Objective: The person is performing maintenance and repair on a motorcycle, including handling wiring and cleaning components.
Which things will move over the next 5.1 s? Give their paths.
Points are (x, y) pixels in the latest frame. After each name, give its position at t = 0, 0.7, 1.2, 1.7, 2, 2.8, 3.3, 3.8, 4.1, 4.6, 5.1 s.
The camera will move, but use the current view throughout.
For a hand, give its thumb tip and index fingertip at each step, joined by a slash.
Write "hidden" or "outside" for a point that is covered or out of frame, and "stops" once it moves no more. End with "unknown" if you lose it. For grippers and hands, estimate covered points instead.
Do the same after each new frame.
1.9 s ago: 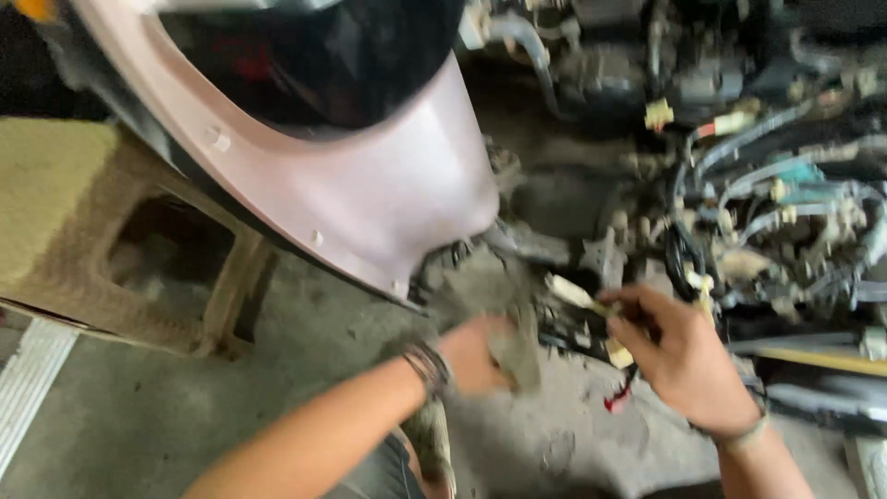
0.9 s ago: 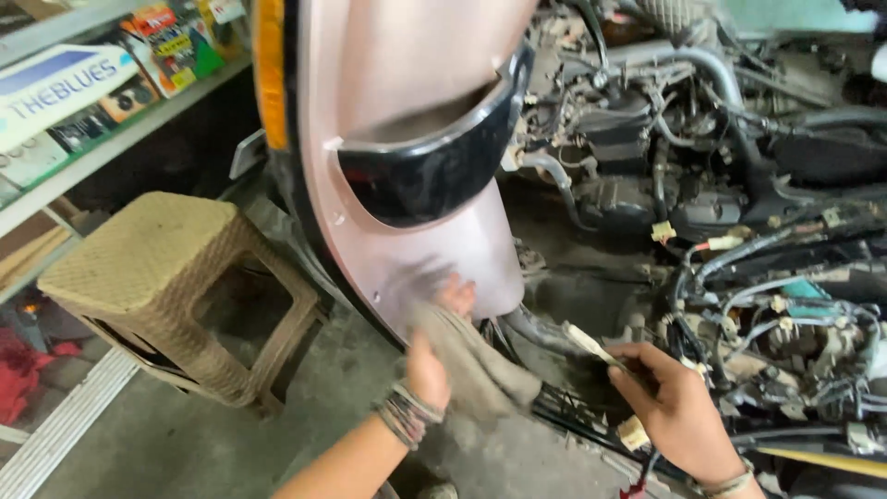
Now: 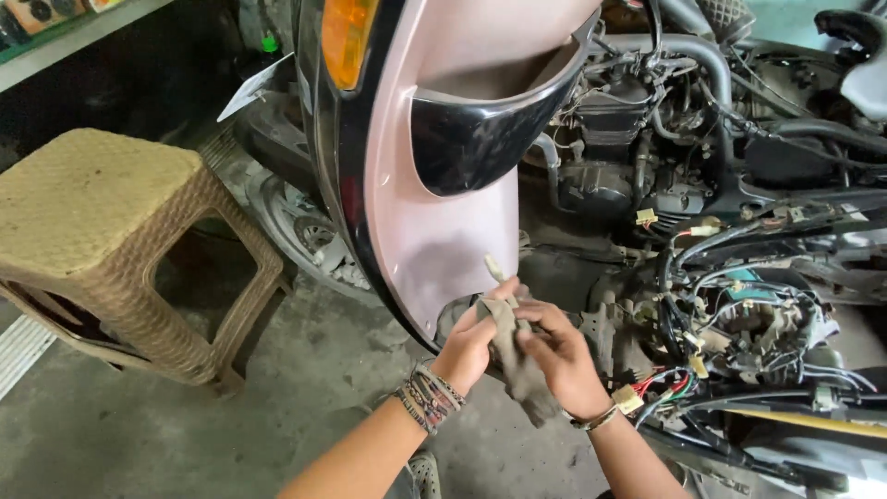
dirty gray cloth rag: (516, 358) (608, 226) (563, 127) (554, 119) (571, 73) (547, 89) (552, 95) (531, 135) (521, 204) (516, 216) (419, 249)
white toothbrush: (504, 284) (473, 273) (454, 291) (439, 286) (433, 289) (435, 309) (418, 291) (430, 310) (402, 277) (407, 275) (376, 262)
left hand: (501, 312)/(517, 283) (496, 311)/(477, 253) (462, 330)/(458, 273) (437, 316)/(439, 271) (434, 316)/(434, 271) (436, 335)/(439, 295) (424, 322)/(420, 279) (424, 323)/(425, 287) (409, 304)/(409, 260) (412, 296)/(411, 258) (385, 288)/(379, 246)
right hand: (524, 341)/(512, 318) (640, 218)/(636, 201) (530, 161)/(552, 121) (459, 163)/(515, 103) (532, 131)/(542, 82) (423, 158)/(470, 86) (472, 170)/(506, 108) (365, 211)/(373, 120) (455, 209)/(491, 169) (472, 207)/(486, 176) (379, 311)/(386, 268)

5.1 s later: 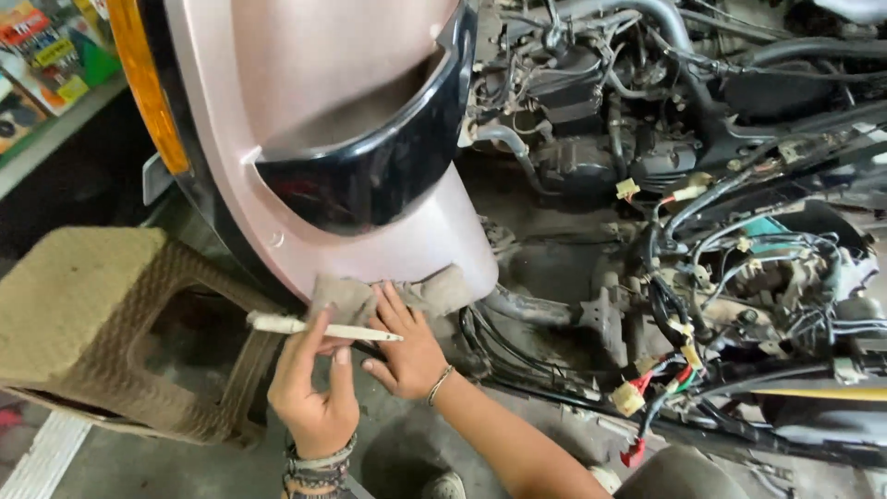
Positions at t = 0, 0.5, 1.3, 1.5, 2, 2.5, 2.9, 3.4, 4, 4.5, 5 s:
dirty gray cloth rag: (388, 295) (506, 475) (546, 494) stops
white toothbrush: (327, 328) (430, 353) (546, 329) (542, 309) (555, 306) (548, 309) (548, 312) (544, 314) (553, 324) (554, 317) (539, 301)
left hand: (343, 352)/(325, 312) (435, 374)/(435, 337) (544, 368)/(537, 336) (522, 388)/(509, 355) (520, 395)/(515, 366) (526, 403)/(517, 373) (529, 402)/(522, 371) (534, 406)/(525, 375) (530, 405)/(522, 372) stops
right hand: (363, 364)/(365, 317) (473, 444)/(471, 442) (558, 351)/(555, 330) (554, 329)/(544, 307) (564, 328)/(556, 314) (549, 323)/(549, 309) (550, 324)/(547, 316) (551, 328)/(546, 315) (561, 332)/(562, 323) (568, 327)/(568, 321) (548, 315)/(545, 298)

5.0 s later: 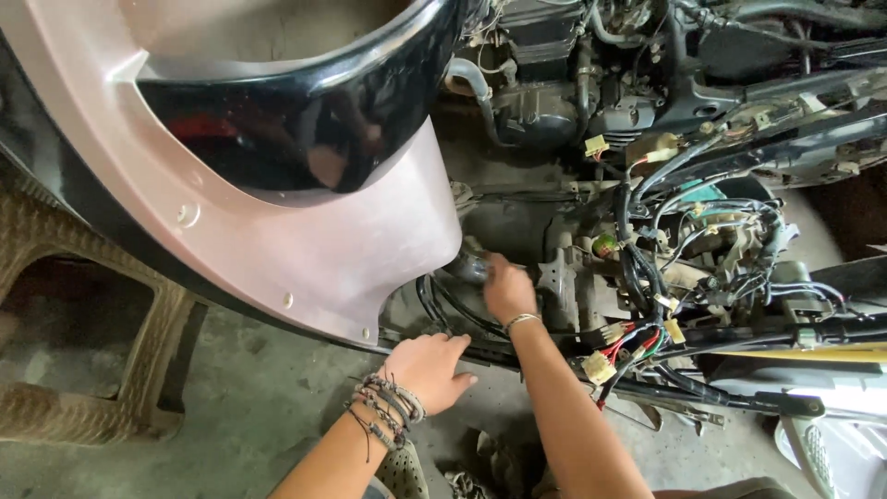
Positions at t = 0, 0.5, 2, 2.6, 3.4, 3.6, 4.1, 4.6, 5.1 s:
white toothbrush: (484, 263) (506, 268) hidden (515, 270) (479, 247) (467, 243) hidden hidden hidden
left hand: (468, 376)/(460, 341) (469, 376)/(466, 334) (460, 355)/(457, 317) (456, 362)/(450, 323) (442, 349)/(439, 314) (443, 348)/(438, 311) (440, 344)/(434, 309) stops
right hand: (492, 278)/(490, 260) (527, 278)/(522, 269) (552, 236)/(556, 245) (526, 283)/(528, 274) (496, 249)/(496, 250) (490, 252)/(489, 255) (548, 251)/(546, 258) (556, 234)/(558, 241) (545, 236)/(545, 244)

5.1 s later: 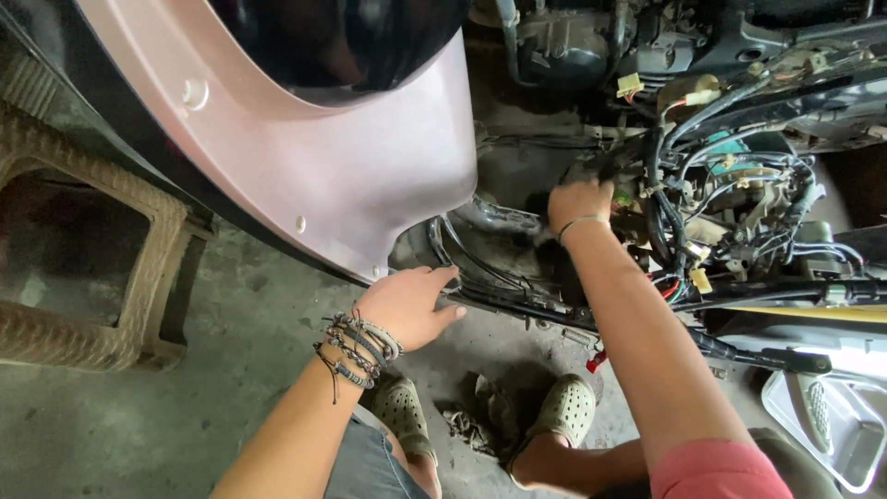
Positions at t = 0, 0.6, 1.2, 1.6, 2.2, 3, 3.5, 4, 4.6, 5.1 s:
white toothbrush: hidden (475, 266) (468, 287) (471, 306) (471, 317) (429, 309) (440, 319) (425, 304) (417, 299) (412, 289)
left hand: (456, 305)/(450, 270) (423, 281)/(420, 246) (414, 309)/(409, 266) (414, 307)/(407, 265) (413, 310)/(408, 268) (408, 309)/(403, 265) (406, 314)/(407, 269) stops
right hand: (569, 204)/(568, 213) (504, 270)/(509, 261) (497, 291)/(509, 288) (484, 332)/(483, 333) (471, 328)/(472, 335) (439, 330)/(427, 331) (448, 344)/(443, 310) (445, 338)/(432, 309) (432, 335)/(421, 306) (427, 323)/(415, 291)

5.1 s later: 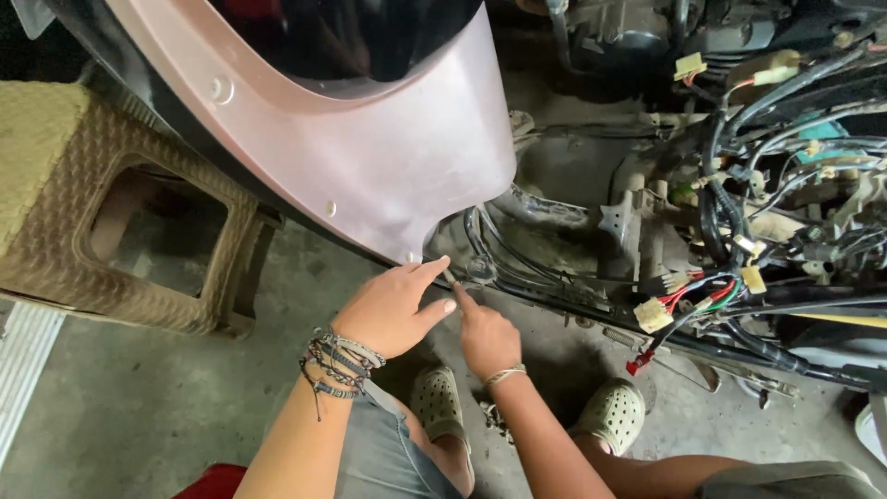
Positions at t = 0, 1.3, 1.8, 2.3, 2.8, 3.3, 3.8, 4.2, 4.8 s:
white toothbrush: (453, 283) (473, 287) (460, 292) (459, 291) (456, 288) (460, 297) (471, 286) (468, 289) (473, 284)
left hand: (442, 299)/(444, 259) (438, 303)/(438, 263) (444, 303)/(447, 259) (448, 302)/(450, 258) (442, 312)/(441, 266) (445, 312)/(443, 265) (442, 305)/(446, 264) (445, 311)/(447, 270) (451, 319)/(448, 272)
right hand: (468, 316)/(456, 286) (485, 324)/(477, 291) (466, 334)/(466, 303) (463, 331)/(464, 300) (463, 332)/(461, 301) (465, 347)/(465, 311) (484, 325)/(478, 293) (484, 332)/(475, 300) (485, 322)/(480, 292)

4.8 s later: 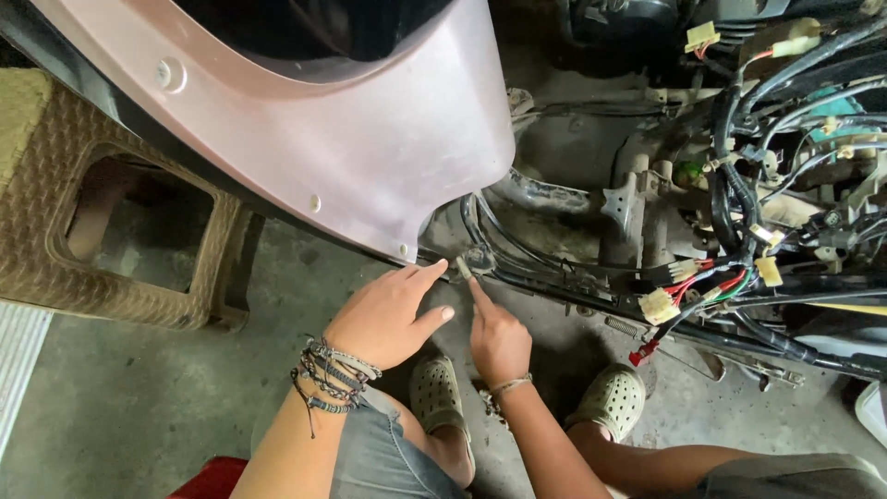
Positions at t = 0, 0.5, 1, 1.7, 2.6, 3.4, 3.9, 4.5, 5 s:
white toothbrush: (467, 274) (465, 288) (453, 269) (468, 284) (482, 293) (502, 309) (500, 315) (476, 303) (480, 302)
right hand: (480, 312)/(474, 282) (482, 328)/(473, 295) (463, 305)/(459, 274) (483, 326)/(478, 297) (497, 330)/(487, 298) (507, 326)/(514, 330) (505, 333)/(504, 333) (484, 318)/(476, 318) (490, 314)/(480, 317)

